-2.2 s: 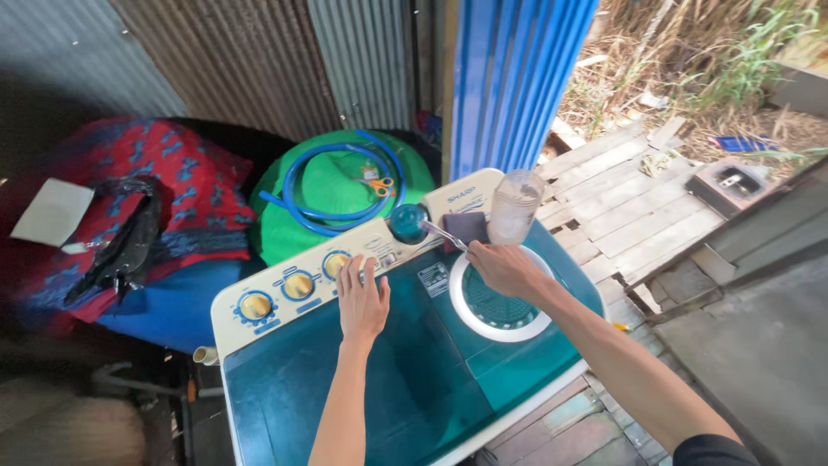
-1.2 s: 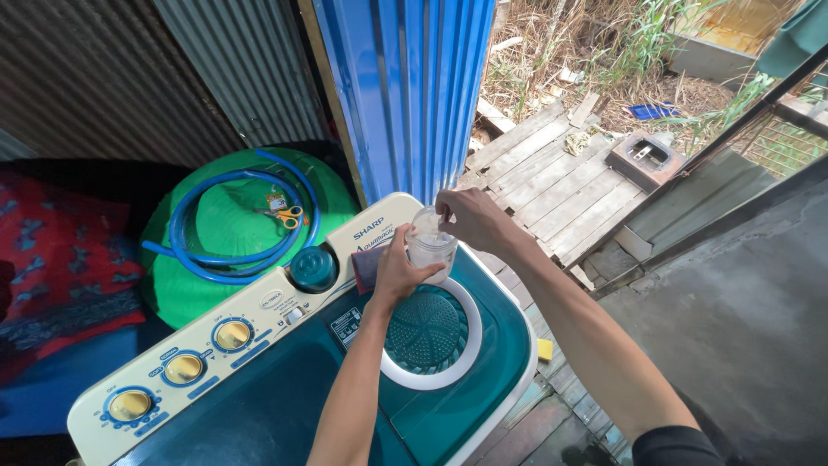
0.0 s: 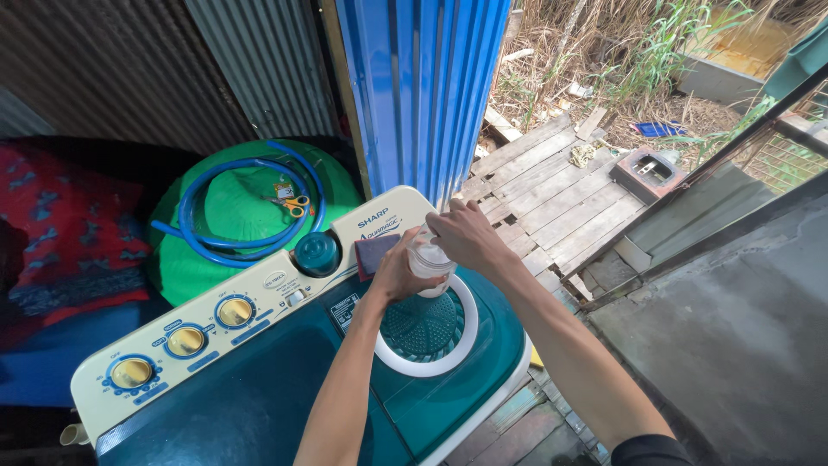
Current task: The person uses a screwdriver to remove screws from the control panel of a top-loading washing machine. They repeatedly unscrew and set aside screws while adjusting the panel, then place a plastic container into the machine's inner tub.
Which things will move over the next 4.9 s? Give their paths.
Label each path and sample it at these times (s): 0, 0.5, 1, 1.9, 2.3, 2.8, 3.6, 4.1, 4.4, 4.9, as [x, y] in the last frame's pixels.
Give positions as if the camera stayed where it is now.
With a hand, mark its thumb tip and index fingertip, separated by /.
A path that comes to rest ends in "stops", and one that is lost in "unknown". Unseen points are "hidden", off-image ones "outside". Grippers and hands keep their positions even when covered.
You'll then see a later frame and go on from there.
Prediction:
purple toothbrush: hidden hidden [462, 260] [449, 292] [329, 321] [206, 357] [156, 362] [178, 360] [190, 372] [202, 364]
clear plastic jar: [431, 261] [425, 282] [427, 277] [423, 280] [412, 280] stops
left hand: [444, 283]/[425, 227] [439, 303]/[421, 245] [445, 300]/[403, 242] [399, 312]/[374, 271] [277, 332]/[270, 310] [119, 352]/[100, 324] [65, 336]/[71, 323] [76, 337]/[83, 324] [105, 361]/[99, 339] [132, 395]/[132, 363]
right hand: [428, 244]/[439, 235] [428, 269]/[437, 260] [466, 262]/[479, 258] [459, 310]/[455, 299] [337, 341]/[338, 333] [207, 372]/[214, 368] [165, 369]/[175, 362] [182, 373]/[189, 364] [195, 384]/[203, 381] [204, 377]/[213, 376]

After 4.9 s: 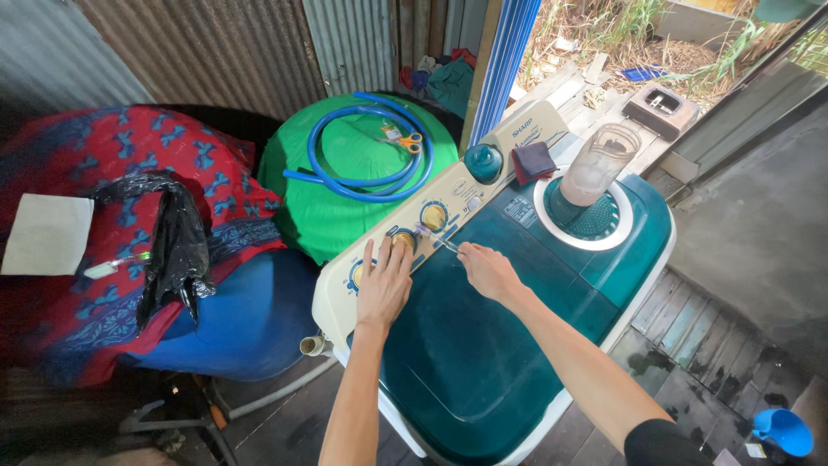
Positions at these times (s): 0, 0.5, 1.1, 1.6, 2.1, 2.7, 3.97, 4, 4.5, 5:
purple toothbrush: [452, 247] [452, 238] [430, 241] [454, 234] [453, 233] [450, 243] [521, 250] [524, 249] [570, 240] [660, 169]
left hand: [405, 276]/[406, 247] [406, 271]/[401, 252] [408, 265]/[404, 254] [409, 264]/[405, 256] [412, 266]/[406, 260] [411, 264]/[407, 260] [439, 257]/[439, 245] [443, 256]/[443, 244] [498, 239]/[499, 232] [573, 192]/[574, 176]
right hand: [460, 256]/[461, 257] [462, 245]/[465, 247] [441, 245]/[444, 245] [454, 240]/[456, 240] [459, 242]/[463, 243] [458, 252]/[462, 254] [535, 252]/[519, 269] [537, 252]/[522, 269] [588, 244]/[573, 260] [670, 184]/[659, 182]

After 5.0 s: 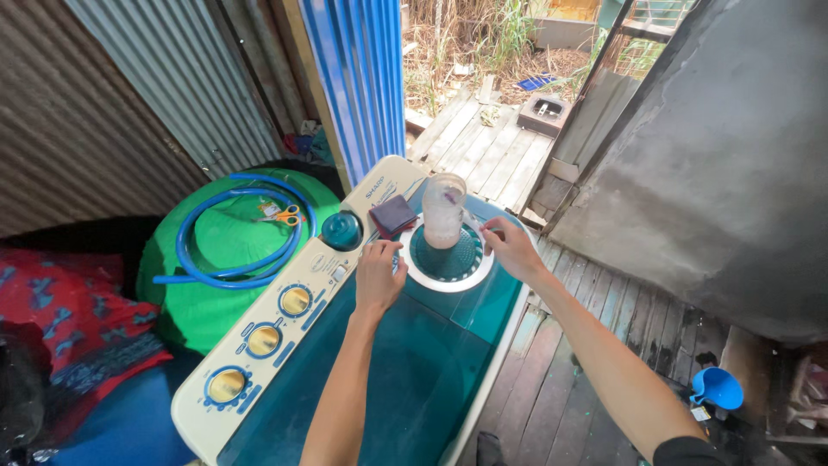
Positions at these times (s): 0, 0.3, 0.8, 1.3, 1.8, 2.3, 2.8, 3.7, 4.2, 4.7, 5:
purple toothbrush: [476, 219] [483, 192] hidden hidden hidden [480, 173] [492, 198] [390, 293] [332, 302] [325, 283] [323, 285]
left hand: [402, 259]/[400, 244] [444, 223]/[417, 184] [464, 218]/[433, 178] [465, 217]/[436, 177] [467, 218]/[438, 178] [471, 216]/[440, 177] [469, 220]/[430, 176] [349, 330]/[342, 325] [273, 311]/[269, 305] [248, 299]/[258, 302] [247, 301]/[257, 304]
right hand: [486, 231]/[481, 230] [492, 199]/[486, 188] [452, 197]/[448, 188] [449, 199]/[451, 191] [450, 198]/[456, 190] [479, 178]/[481, 174] [501, 208]/[497, 201] [399, 302]/[399, 296] [339, 317]/[340, 312] [326, 297]/[328, 292] [326, 296]/[329, 293]

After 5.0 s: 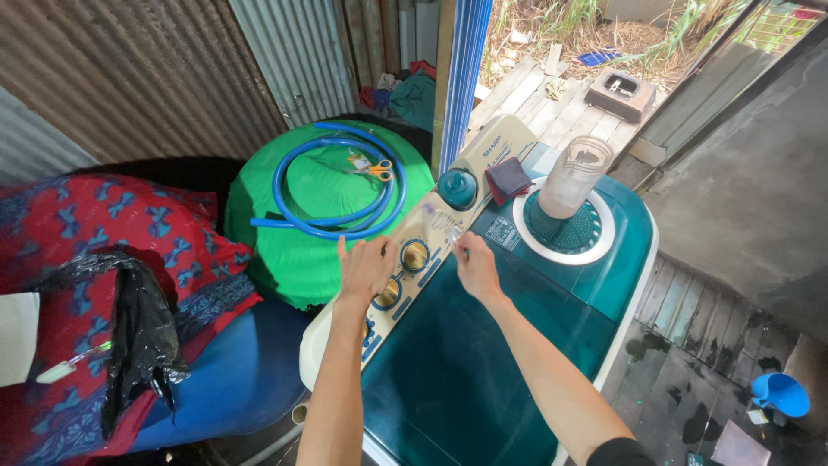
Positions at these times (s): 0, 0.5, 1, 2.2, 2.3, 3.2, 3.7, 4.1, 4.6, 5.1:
purple toothbrush: [452, 237] [454, 234] [445, 261] [454, 232] [446, 230] [453, 254] [455, 247] [456, 261] [452, 252] [446, 253]
right hand: [453, 248]/[457, 245] [452, 249]/[457, 246] [453, 263]/[457, 260] [456, 246]/[461, 243] [451, 249]/[453, 247] [459, 265]/[463, 261] [457, 259]/[462, 258] [456, 273]/[459, 274] [450, 252]/[449, 260] [443, 253]/[441, 270]

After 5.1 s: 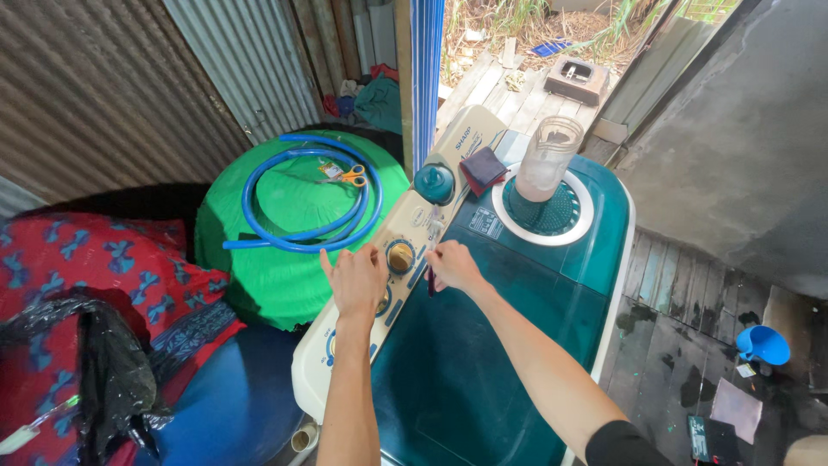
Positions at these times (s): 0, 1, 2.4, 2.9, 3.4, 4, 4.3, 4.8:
purple toothbrush: [431, 255] [418, 293] [426, 295] [441, 299] [482, 253] [470, 214] [460, 199] [477, 207]
left hand: [378, 255]/[376, 257] [379, 255]/[377, 257] [381, 270]/[376, 256] [388, 269]/[380, 259] [388, 264]/[378, 258] [432, 257]/[410, 231] [467, 257]/[453, 235] [471, 252]/[449, 237]
right hand: [427, 255]/[428, 272] [418, 296]/[419, 310] [420, 295]/[418, 307] [443, 306]/[445, 320] [485, 259]/[486, 272] [485, 216]/[482, 209] [473, 201]/[472, 196] [488, 204]/[484, 200]

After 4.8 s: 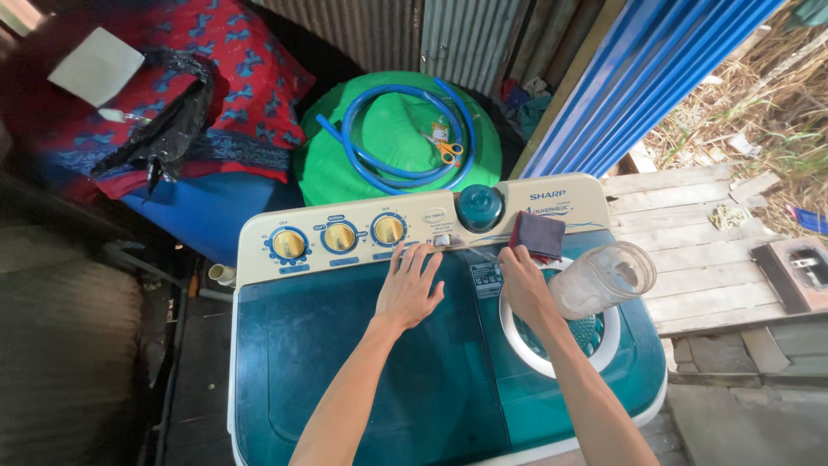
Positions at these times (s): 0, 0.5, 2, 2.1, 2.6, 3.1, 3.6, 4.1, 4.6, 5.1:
purple toothbrush: [489, 256] [487, 258] [492, 269] [493, 270] [518, 265] [483, 280] [442, 263] [418, 276] [399, 273] [399, 271]
left hand: [442, 282]/[438, 253] [440, 284]/[435, 253] [442, 284]/[438, 251] [442, 285]/[438, 253] [442, 283]/[436, 251] [431, 284]/[429, 253] [373, 302]/[370, 274] [359, 302]/[350, 270] stops
right hand: [501, 263]/[501, 256] [501, 268]/[501, 261] [501, 283]/[503, 276] [507, 284]/[507, 276] [515, 280]/[519, 272] [493, 288]/[497, 284] [449, 271]/[451, 265] [430, 281]/[432, 278] [411, 279]/[414, 276] [407, 277]/[411, 273]

